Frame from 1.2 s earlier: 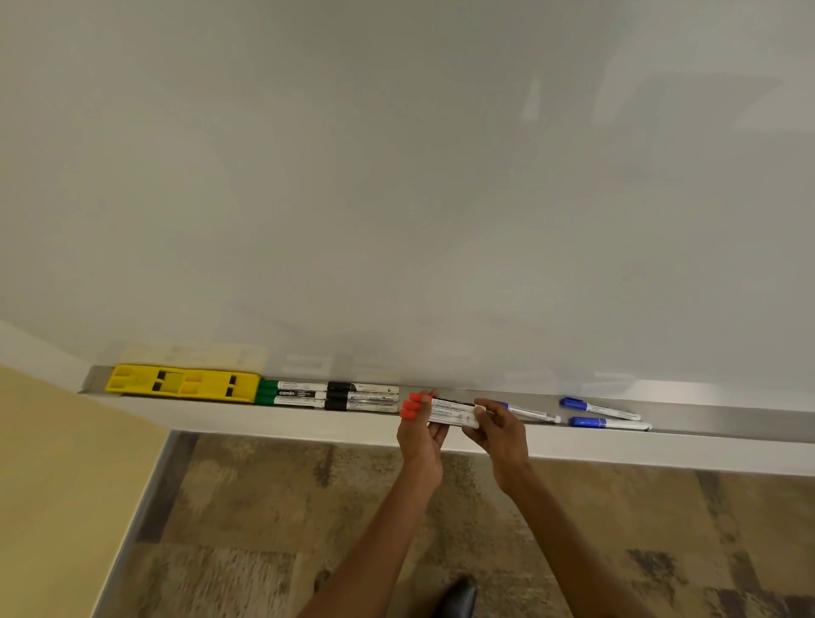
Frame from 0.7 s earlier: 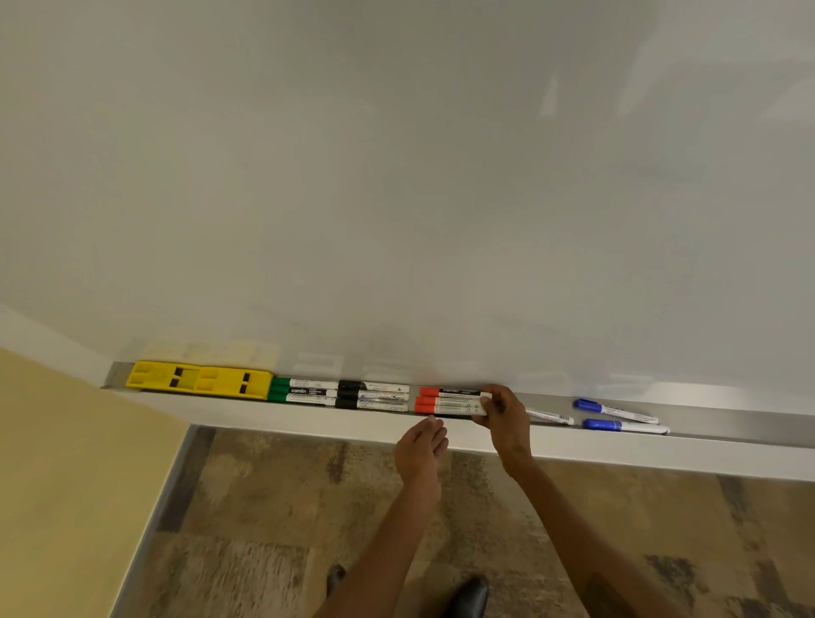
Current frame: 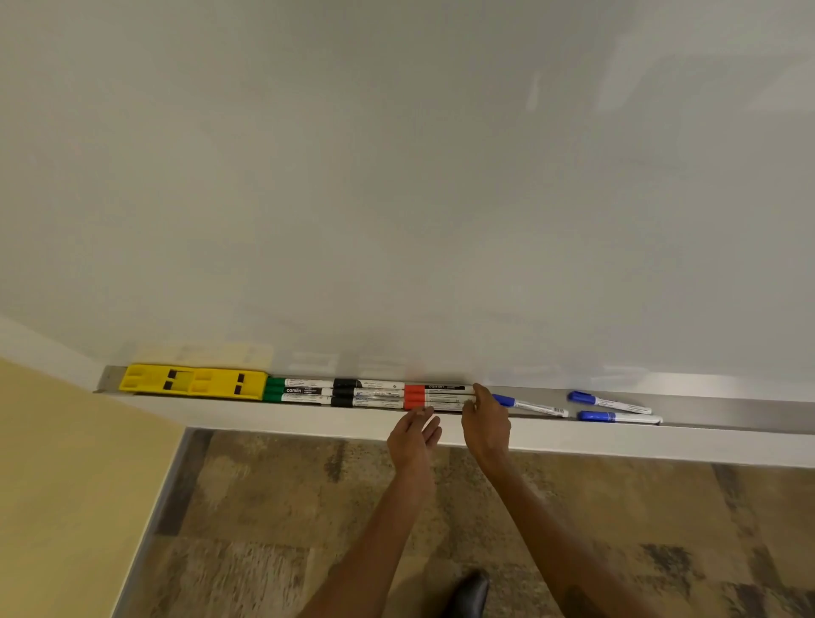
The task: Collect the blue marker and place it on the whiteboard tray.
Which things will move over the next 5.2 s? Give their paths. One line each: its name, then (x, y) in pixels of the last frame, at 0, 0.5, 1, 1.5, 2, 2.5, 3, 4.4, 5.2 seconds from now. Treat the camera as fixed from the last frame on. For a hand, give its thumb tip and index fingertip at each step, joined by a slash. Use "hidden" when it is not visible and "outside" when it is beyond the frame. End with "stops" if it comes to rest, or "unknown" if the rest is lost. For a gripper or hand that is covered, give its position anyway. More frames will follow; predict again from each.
blue-capped white marker: (531, 406) (527, 406) (534, 403) (551, 417) (572, 427) (576, 422) (561, 428) (527, 414) (520, 413)
blue-capped white marker: (610, 404) (610, 404) (610, 404) (610, 404) (608, 405) (570, 413) (557, 419) (526, 405) (519, 404)
blue-capped white marker: (620, 418) (620, 418) (620, 418) (620, 418) (620, 418) (620, 418) (616, 418) (525, 396) (519, 395)
left hand: (426, 416)/(426, 411) (462, 427)/(461, 424) (504, 418)/(503, 415) (532, 408)/(533, 402) (555, 412)/(556, 413) (563, 403)/(563, 402) (547, 409)/(543, 406) (508, 423)/(506, 424) (496, 429)/(489, 422)
right hand: (473, 401)/(476, 385) (535, 417)/(527, 395) (547, 420)/(536, 400) (618, 423)/(613, 403) (632, 423)/(615, 403) (603, 426)/(593, 406) (656, 430)/(644, 414) (565, 405)/(557, 398) (565, 400)/(556, 405)

